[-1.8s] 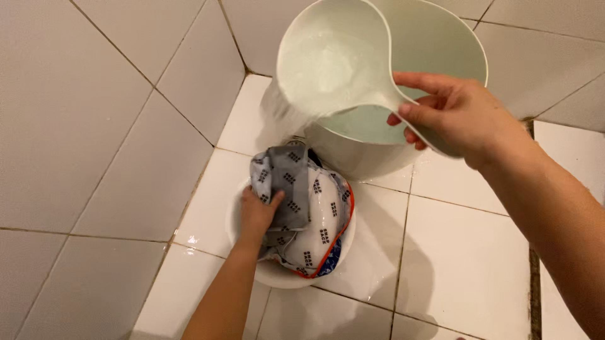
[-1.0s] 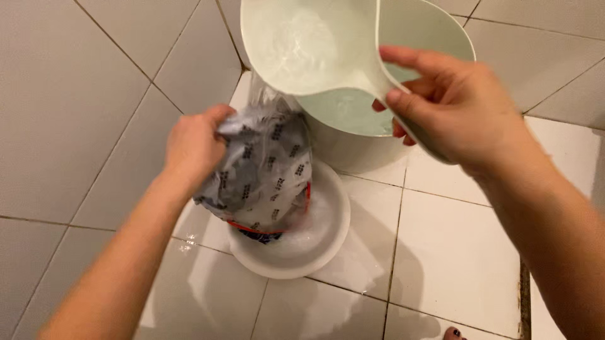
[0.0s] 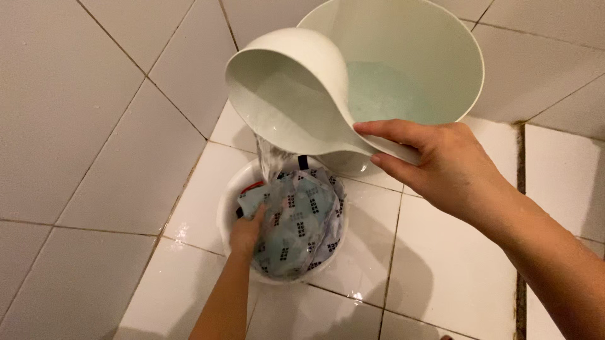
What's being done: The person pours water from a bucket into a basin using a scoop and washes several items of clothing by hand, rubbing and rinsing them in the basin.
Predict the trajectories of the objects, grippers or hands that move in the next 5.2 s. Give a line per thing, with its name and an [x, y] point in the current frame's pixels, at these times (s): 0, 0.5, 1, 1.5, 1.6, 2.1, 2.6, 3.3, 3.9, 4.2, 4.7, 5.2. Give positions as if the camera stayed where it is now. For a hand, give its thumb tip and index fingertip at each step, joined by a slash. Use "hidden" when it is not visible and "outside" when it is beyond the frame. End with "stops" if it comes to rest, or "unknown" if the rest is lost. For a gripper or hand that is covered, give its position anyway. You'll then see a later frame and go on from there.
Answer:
pale green plastic water scoop: [301, 97] [281, 46] [371, 98] [372, 91] [371, 74] [328, 58] [311, 77] [275, 89] [357, 38] [389, 95] [369, 72] [324, 70]
patterned gray and navy fabric bag: [293, 222] [299, 216] [284, 199] [279, 203] [278, 200] [283, 209] [284, 209] [283, 208] [277, 209] [275, 204] [283, 208] [282, 205]
left hand: [263, 210]/[253, 221] [269, 173]/[268, 177] [276, 197]/[267, 190] [275, 201]/[289, 175] [269, 191]/[268, 177] [278, 156]/[278, 149] [260, 155]/[251, 167] [282, 172]/[281, 156] [264, 179]/[268, 172] [316, 248]/[318, 228] [288, 207]/[279, 185] [270, 161]/[262, 158]
right hand: [373, 159]/[357, 128] [365, 133]/[354, 100] [403, 125]/[392, 119] [402, 105]/[399, 102] [409, 102]/[405, 94] [391, 107]/[380, 80] [374, 124]/[365, 97] [347, 143]/[329, 118] [391, 101]/[387, 74] [413, 124]/[399, 115] [410, 104]/[404, 93] [392, 120]/[380, 95]

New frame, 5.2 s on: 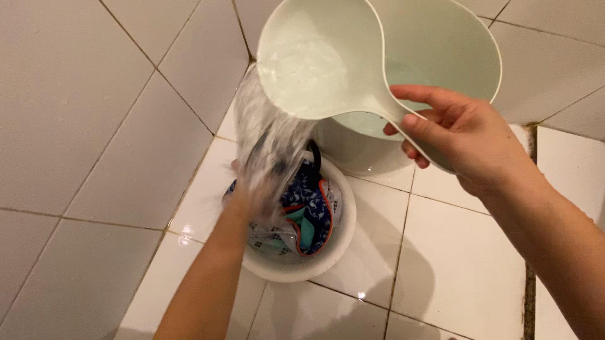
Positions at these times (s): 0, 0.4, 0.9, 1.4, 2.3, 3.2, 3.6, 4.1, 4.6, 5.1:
pale green plastic water scoop: [333, 66] [330, 63] [321, 69] [306, 80] [372, 109] [350, 68] [325, 69] [282, 85] [373, 43] [355, 104]
patterned gray and navy fabric bag: [285, 203] [287, 204] [286, 206] [289, 217] [287, 229] [280, 202] [280, 209] [280, 208] [295, 217] [291, 229]
left hand: [274, 159]/[265, 155] [264, 186]/[261, 170] [288, 181]/[279, 168] [298, 171]/[286, 173] [263, 197]/[257, 186] [295, 164]/[271, 134] [280, 176]/[266, 159] [286, 177]/[281, 152] [313, 187]/[297, 162] [314, 238]/[302, 206]
right hand: [403, 119]/[391, 94] [403, 120]/[392, 91] [396, 129]/[386, 97] [389, 148]/[373, 123] [394, 127]/[388, 122] [417, 112]/[408, 87] [394, 125]/[383, 94] [361, 154]/[343, 128] [387, 94]/[393, 70] [307, 212]/[312, 182]

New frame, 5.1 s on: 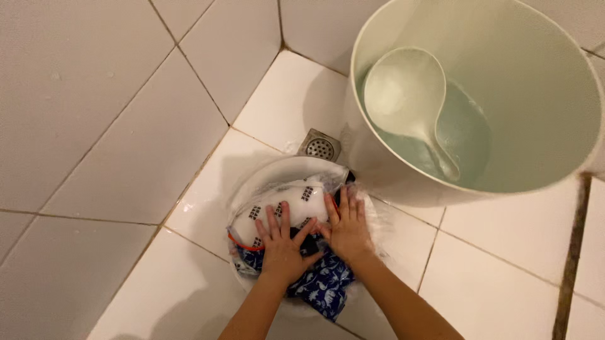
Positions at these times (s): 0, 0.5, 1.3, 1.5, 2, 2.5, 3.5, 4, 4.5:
patterned gray and navy fabric bag: [298, 241] [301, 237] [296, 244] [307, 276] [294, 233] [313, 230] [307, 212] [272, 203] [126, 134]
left hand: [322, 256]/[314, 218] [299, 241]/[313, 220] [281, 196]/[292, 174] [287, 211]/[300, 195] [279, 222]/[268, 208] [269, 206]/[254, 186] [249, 199]/[265, 177] [269, 217]/[155, 122] [3, 77]/[1, 56]
right hand: [317, 224]/[328, 192] [318, 222]/[329, 192] [372, 205]/[363, 202] [355, 185]/[349, 182] [314, 205]/[323, 182] [313, 264]/[300, 212] [326, 225]/[321, 212] [301, 125]/[295, 112] [284, 149]/[314, 25]

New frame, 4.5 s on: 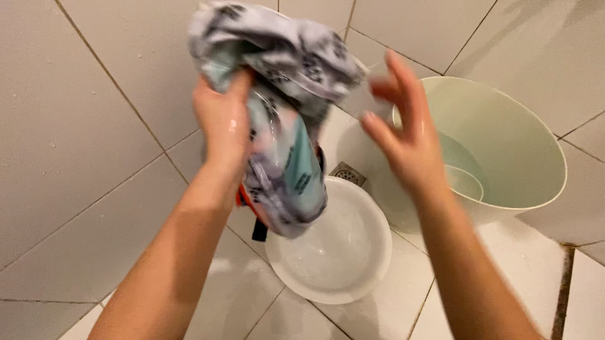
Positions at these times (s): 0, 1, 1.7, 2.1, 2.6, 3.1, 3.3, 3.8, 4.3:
patterned gray and navy fabric bag: [276, 113] [253, 116] [296, 115] [281, 112] [231, 97] [238, 109] [242, 116] [321, 162] [316, 234]
white round plastic basin: [328, 240] [322, 241] [317, 262] [306, 251] [321, 243] [319, 251] stops
left hand: [247, 73]/[241, 65] [231, 77]/[221, 65] [264, 81]/[253, 64] [247, 71]/[236, 53] [178, 38]/[164, 19] [169, 65]/[161, 39] [155, 70]/[181, 56] [288, 140]/[276, 126] [312, 251]/[298, 213]
right hand: [369, 128]/[395, 76] [321, 292]/[306, 274] [322, 264]/[327, 239] [308, 242]/[308, 223] [306, 304]/[299, 286] [298, 215]/[314, 202] [317, 190]/[362, 145] [373, 148]/[383, 141] [348, 259]/[352, 224]

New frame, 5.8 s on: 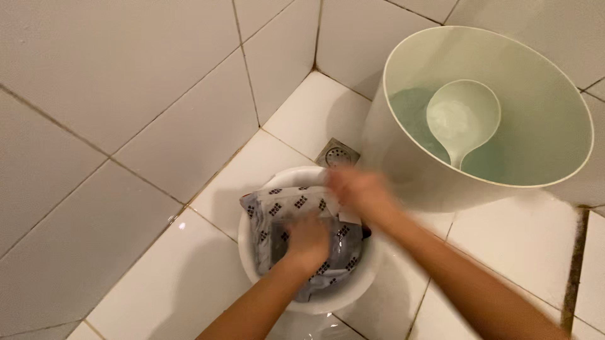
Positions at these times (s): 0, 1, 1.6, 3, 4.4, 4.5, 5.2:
pale green plastic water scoop: [463, 119] [439, 107] [445, 137] [337, 173] [331, 156] [326, 160] [324, 159]
patterned gray and navy fabric bag: [304, 238] [309, 240] [309, 240] [303, 246] [313, 258] stops
left hand: [327, 228]/[330, 219] [449, 189]/[459, 176] [444, 196]/[469, 170] [306, 234]/[306, 229] [301, 227]/[303, 215] [306, 221]/[297, 222] [316, 201]/[307, 205]
right hand: [335, 187]/[331, 177] [458, 129]/[470, 114] [452, 149]/[459, 154] [368, 194]/[365, 174] [367, 181]/[369, 150] [363, 186]/[366, 154] [362, 186]/[366, 153]

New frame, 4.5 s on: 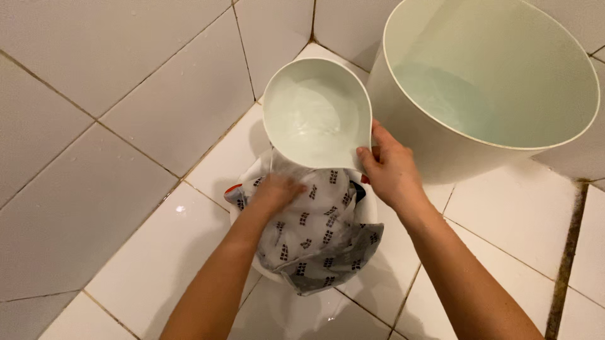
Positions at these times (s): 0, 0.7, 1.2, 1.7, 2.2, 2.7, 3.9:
pale green plastic water scoop: [321, 120] [319, 118] [331, 109] [326, 114] [312, 126] [315, 133] [444, 92]
left hand: [302, 191]/[293, 193] [312, 169]/[303, 176] [313, 241]/[336, 210] [313, 216]/[314, 209] [305, 169]/[296, 169] [314, 234]/[316, 226] [282, 273]/[309, 226]
right hand: [360, 150]/[364, 118] [359, 150]/[364, 116] [378, 142]/[384, 99] [370, 146]/[378, 110] [362, 153]/[366, 125] [357, 155]/[365, 132] [460, 126]/[462, 107]

